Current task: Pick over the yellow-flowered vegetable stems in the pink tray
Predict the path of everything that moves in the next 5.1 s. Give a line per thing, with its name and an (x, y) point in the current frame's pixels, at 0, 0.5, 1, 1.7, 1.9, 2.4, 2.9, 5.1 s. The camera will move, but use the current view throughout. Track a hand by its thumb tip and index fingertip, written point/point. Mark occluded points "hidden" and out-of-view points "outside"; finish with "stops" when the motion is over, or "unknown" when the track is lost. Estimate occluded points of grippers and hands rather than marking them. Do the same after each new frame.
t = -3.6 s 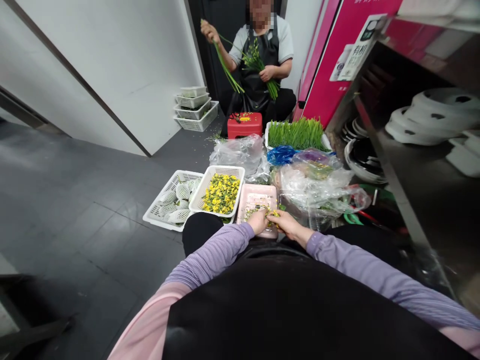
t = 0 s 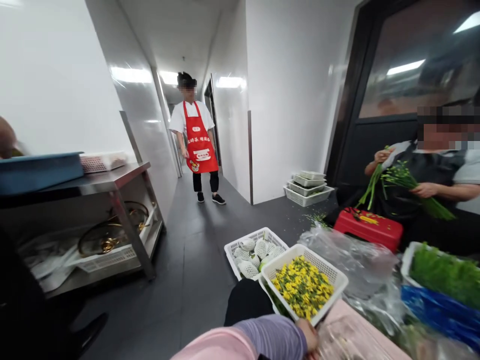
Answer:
clear plastic box with leaf scraps: (343, 343) (345, 336) outside outside outside outside outside outside
left hand: (327, 336)/(327, 348) (332, 342)/(331, 349) (322, 328)/(320, 339) (321, 334)/(320, 340) (322, 339)/(321, 343) (323, 344)/(320, 341) (330, 342)/(324, 337) (324, 342)/(328, 347)

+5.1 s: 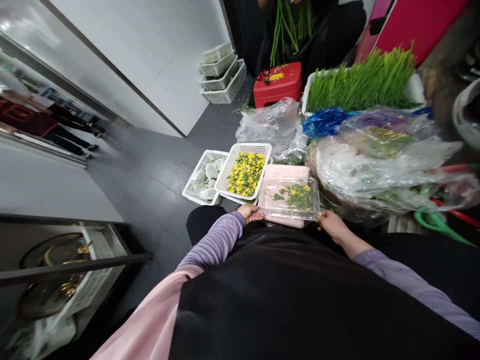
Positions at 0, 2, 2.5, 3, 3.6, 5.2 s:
clear plastic box with leaf scraps: (290, 199) (282, 144) (288, 155) stops
translucent plastic carrier bag: (269, 125) (269, 125) (265, 119) (269, 120) (263, 134) (263, 134)
left hand: (259, 208)/(261, 209) (290, 154)/(288, 154) (277, 119)/(279, 115) (279, 145)/(282, 138) unknown
right hand: (316, 216)/(317, 217) (319, 172)/(317, 170) unknown

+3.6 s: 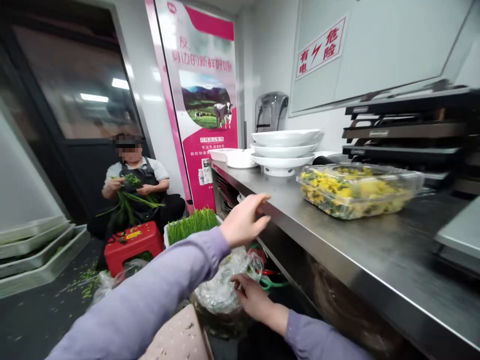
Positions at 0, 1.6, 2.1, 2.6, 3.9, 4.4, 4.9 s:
clear plastic box full of yellow flowers: (357, 191) (345, 230) outside outside (196, 359) outside outside
left hand: (256, 224)/(260, 209) (251, 222)/(251, 228) outside outside outside outside outside
right hand: (240, 294)/(230, 286) (282, 279)/(267, 279) unknown

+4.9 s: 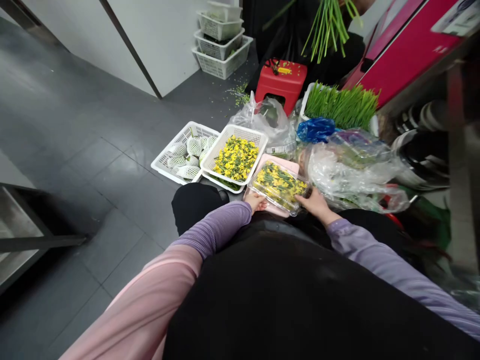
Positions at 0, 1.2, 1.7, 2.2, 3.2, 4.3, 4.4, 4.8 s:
clear plastic box full of yellow flowers: (280, 186) (274, 184) (270, 185) (277, 187) (295, 182) stops
handful of yellow-flowered stems: hidden hidden hidden hidden hidden (312, 196) (310, 197) (301, 197)
right hand: (295, 195)/(307, 188) (274, 198)/(265, 183) (280, 187)/(267, 171) (337, 181)/(341, 173) (291, 191)/(288, 185) (303, 184)/(308, 187) unknown

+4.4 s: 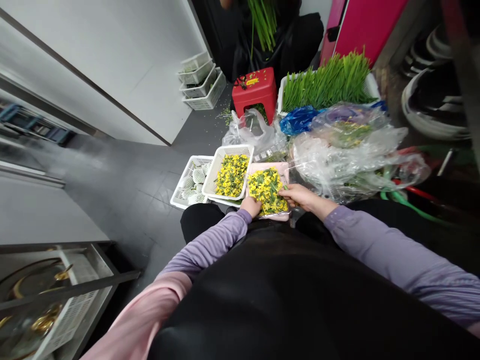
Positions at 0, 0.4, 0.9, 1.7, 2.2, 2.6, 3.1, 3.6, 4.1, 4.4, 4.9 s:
handful of yellow-flowered stems: (290, 199) (281, 202) (281, 200) (282, 200) (281, 203) (288, 188) (281, 203) (283, 202) (286, 202) (280, 209) (285, 201)
left hand: (261, 202)/(259, 206) (269, 202)/(268, 208) (267, 197)/(266, 203) (270, 198)/(267, 205) (268, 202)/(266, 208) (263, 198)/(260, 200) (270, 204)/(269, 203) (270, 204)/(271, 208) (259, 195)/(257, 197) (271, 207)/(271, 207) (254, 193)/(246, 190)

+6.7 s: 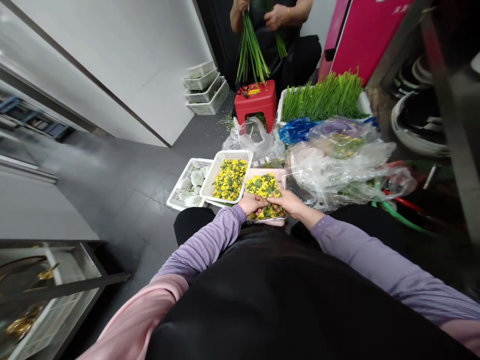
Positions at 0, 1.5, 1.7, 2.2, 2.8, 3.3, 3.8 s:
handful of yellow-flowered stems: (276, 207) (279, 202) (286, 197) (288, 199) (282, 202) stops
left hand: (269, 203)/(266, 206) (264, 199)/(263, 201) (261, 201)/(256, 202) (268, 201)/(264, 204) (271, 204)/(271, 203) (266, 206)/(266, 210) (268, 214)/(264, 213)
right hand: (266, 200)/(270, 197) (269, 195)/(275, 196) (277, 188)/(277, 188) (282, 191)/(279, 188) (271, 194)/(275, 194) (269, 197)/(273, 198) (273, 195)/(277, 195)

